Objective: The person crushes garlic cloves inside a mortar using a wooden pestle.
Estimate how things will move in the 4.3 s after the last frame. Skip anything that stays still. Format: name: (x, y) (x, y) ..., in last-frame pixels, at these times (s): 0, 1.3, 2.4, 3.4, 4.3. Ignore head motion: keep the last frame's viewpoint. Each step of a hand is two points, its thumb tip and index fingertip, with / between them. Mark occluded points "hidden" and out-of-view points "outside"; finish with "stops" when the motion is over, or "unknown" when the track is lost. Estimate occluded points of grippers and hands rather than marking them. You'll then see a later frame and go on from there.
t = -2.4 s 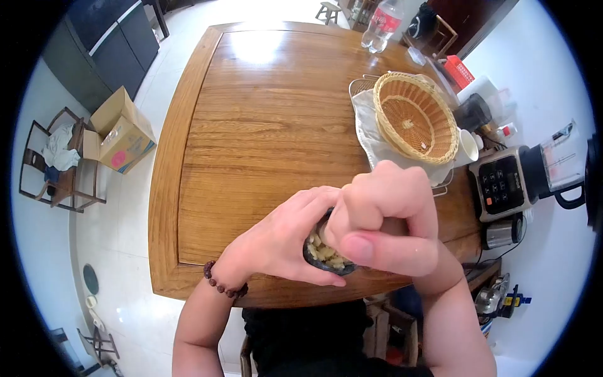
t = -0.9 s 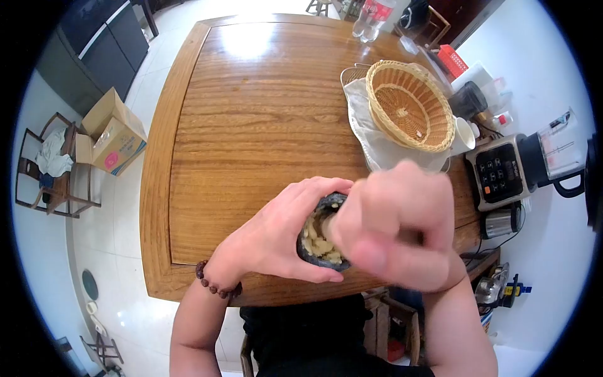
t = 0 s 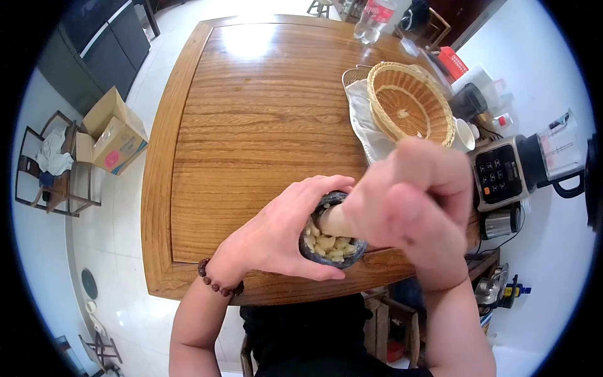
wooden pestle: (337, 221) (346, 243) (346, 251) (357, 253) (352, 253)
right hand: (389, 198)/(407, 216) (412, 207)/(418, 226) (373, 236)/(411, 258) (419, 211)/(430, 254) (351, 217)/(387, 241)

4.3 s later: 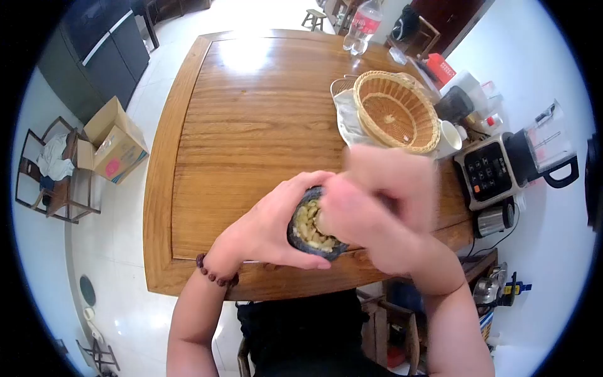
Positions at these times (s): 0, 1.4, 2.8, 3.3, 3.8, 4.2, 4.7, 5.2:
wooden pestle: (325, 221) (349, 180) (329, 215) (323, 217) (355, 205) (333, 205) (334, 195) (336, 194)
right hand: (320, 186)/(358, 213) (395, 124)/(393, 164) (424, 200)/(424, 223) (325, 190)/(364, 213) (434, 129)/(446, 169) (374, 151)/(383, 167) (350, 160)/(389, 192) (368, 136)/(404, 179)

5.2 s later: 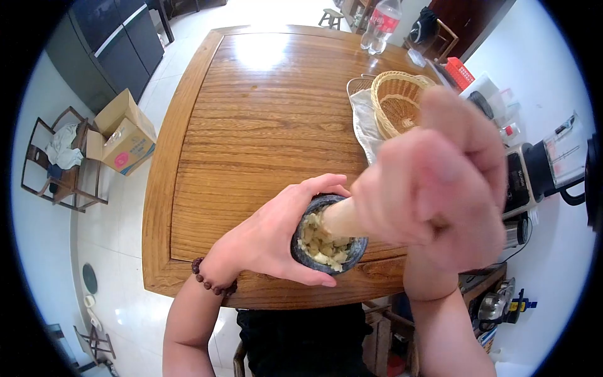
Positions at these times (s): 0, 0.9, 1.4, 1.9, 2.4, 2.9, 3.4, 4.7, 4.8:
wooden pestle: (347, 218) (338, 228) (335, 234) (370, 243) (367, 229) (367, 264) (346, 234) (313, 252) (316, 250)
right hand: (396, 142)/(435, 201) (382, 161)/(421, 198) (349, 170)/(404, 201) (516, 152)/(498, 210) (498, 150)/(470, 201) (537, 228)/(486, 269) (416, 183)/(434, 212) (371, 211)/(398, 253) (334, 220)/(376, 250)

